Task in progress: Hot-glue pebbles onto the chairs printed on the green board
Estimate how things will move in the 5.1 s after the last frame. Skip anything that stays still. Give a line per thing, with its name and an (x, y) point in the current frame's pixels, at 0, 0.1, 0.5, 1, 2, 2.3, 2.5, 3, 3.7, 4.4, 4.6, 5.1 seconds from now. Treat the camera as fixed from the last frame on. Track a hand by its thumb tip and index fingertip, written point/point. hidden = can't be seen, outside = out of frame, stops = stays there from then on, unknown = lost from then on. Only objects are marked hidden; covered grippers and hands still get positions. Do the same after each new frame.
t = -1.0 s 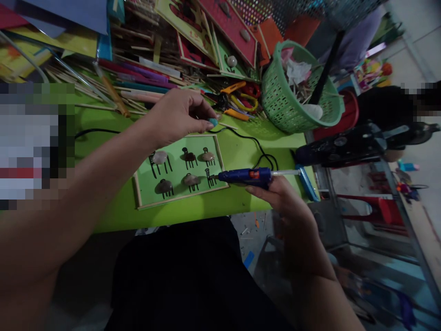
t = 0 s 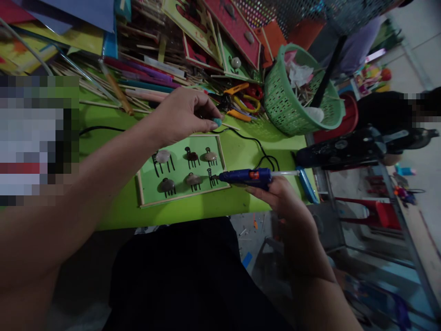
blue hot glue gun: (248, 177) (248, 177) (249, 178) (249, 179) (248, 179) (257, 173) (274, 158) (286, 153) (286, 161) (284, 161) (282, 161) (280, 161)
teal pebble: (218, 121) (218, 121) (218, 121) (218, 120) (219, 122) (219, 122) (221, 124) (215, 163) (208, 177) (209, 177) (208, 178) (213, 178)
left hand: (220, 128)/(218, 123) (219, 128)/(218, 122) (220, 128)/(218, 122) (219, 126)/(218, 121) (220, 128)/(217, 122) (221, 128)/(219, 123) (224, 128)/(222, 123) (219, 166)/(220, 161) (215, 178)/(215, 174) (213, 180)/(212, 176) (213, 180)/(211, 177) (210, 183)/(220, 177)
right hand: (246, 188)/(245, 189) (246, 187)/(245, 188) (247, 189)/(247, 190) (247, 189)/(248, 189) (246, 188)/(248, 190) (250, 184)/(253, 187) (265, 169)/(261, 174) (284, 164)/(270, 167) (286, 172)/(271, 174) (282, 171)/(269, 174) (281, 172)/(269, 174) (277, 172)/(267, 173)

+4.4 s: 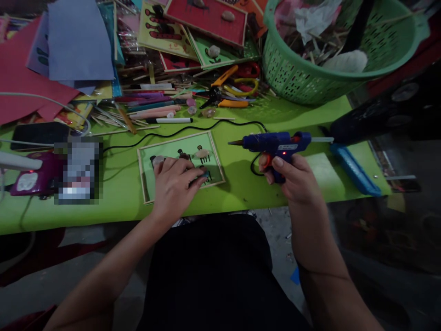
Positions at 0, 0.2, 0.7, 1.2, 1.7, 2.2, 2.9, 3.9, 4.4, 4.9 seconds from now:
blue hot glue gun: (277, 143) (274, 145) (271, 145) (270, 145) (270, 140) (266, 125) (252, 151) (247, 150) (253, 148) (259, 147)
left hand: (203, 176)/(204, 173) (203, 176)/(204, 175) (197, 180)/(208, 173) (202, 186)/(209, 179) (154, 128)/(158, 130) (170, 137)/(170, 140) (166, 134)/(169, 137) (166, 135)/(169, 138) stops
right hand: (272, 158)/(264, 162) (270, 159)/(263, 163) (265, 159)/(262, 162) (264, 161)/(259, 160) (264, 162)/(259, 153) (263, 144)/(258, 139) (251, 166)/(250, 154) (249, 163)/(249, 160) unknown

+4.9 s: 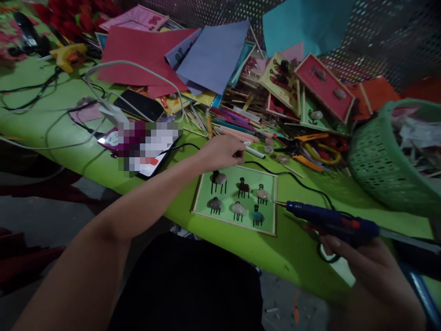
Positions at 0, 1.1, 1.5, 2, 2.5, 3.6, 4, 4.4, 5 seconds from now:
blue hot glue gun: (334, 222) (332, 213) (331, 213) (334, 217) (335, 217) (332, 217) (333, 217) stops
right hand: (321, 234)/(323, 232) (320, 228)/(315, 221) (319, 229)/(315, 222) (319, 230)/(318, 218) (321, 230)/(320, 221) (317, 231)/(314, 219) (318, 230)/(317, 219) (322, 228)/(321, 218) (325, 229)/(322, 222)

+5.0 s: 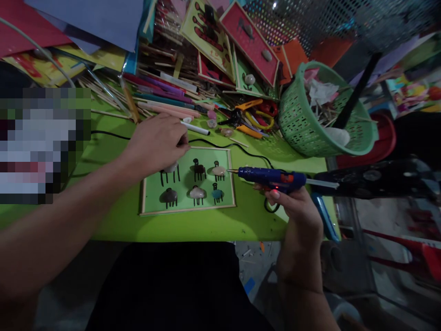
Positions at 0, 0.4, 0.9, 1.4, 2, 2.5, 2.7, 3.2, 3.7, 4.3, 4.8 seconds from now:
blue hot glue gun: (273, 178) (272, 179) (267, 181) (262, 183) (263, 182) (259, 183) stops
right hand: (266, 192)/(264, 186) (265, 193)/(263, 187) (261, 193)/(259, 187) (258, 195)/(258, 189) (259, 195)/(258, 185) (256, 196)/(254, 186) stops

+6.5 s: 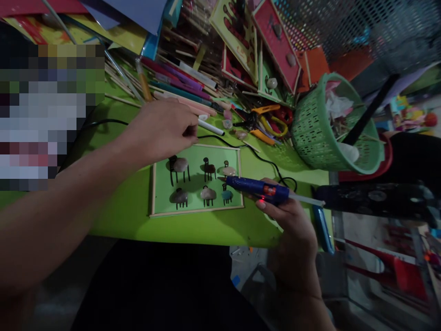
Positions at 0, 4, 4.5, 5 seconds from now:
blue hot glue gun: (260, 189) (271, 185) stops
right hand: (256, 202)/(254, 190) (262, 199)/(265, 197) (263, 198)/(264, 185) (264, 199)/(262, 185)

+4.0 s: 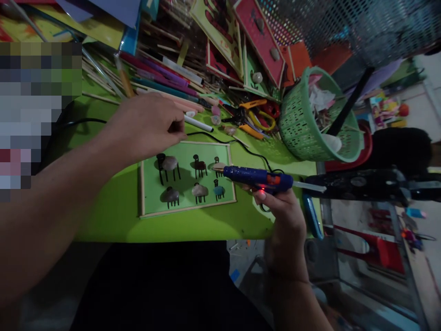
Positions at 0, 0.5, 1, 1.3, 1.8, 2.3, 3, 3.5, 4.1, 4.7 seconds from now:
right hand: (252, 192)/(255, 191) (253, 191)/(254, 179) (254, 192)/(252, 179) (254, 192)/(252, 180) (253, 191)/(254, 186) (253, 191)/(252, 182) stops

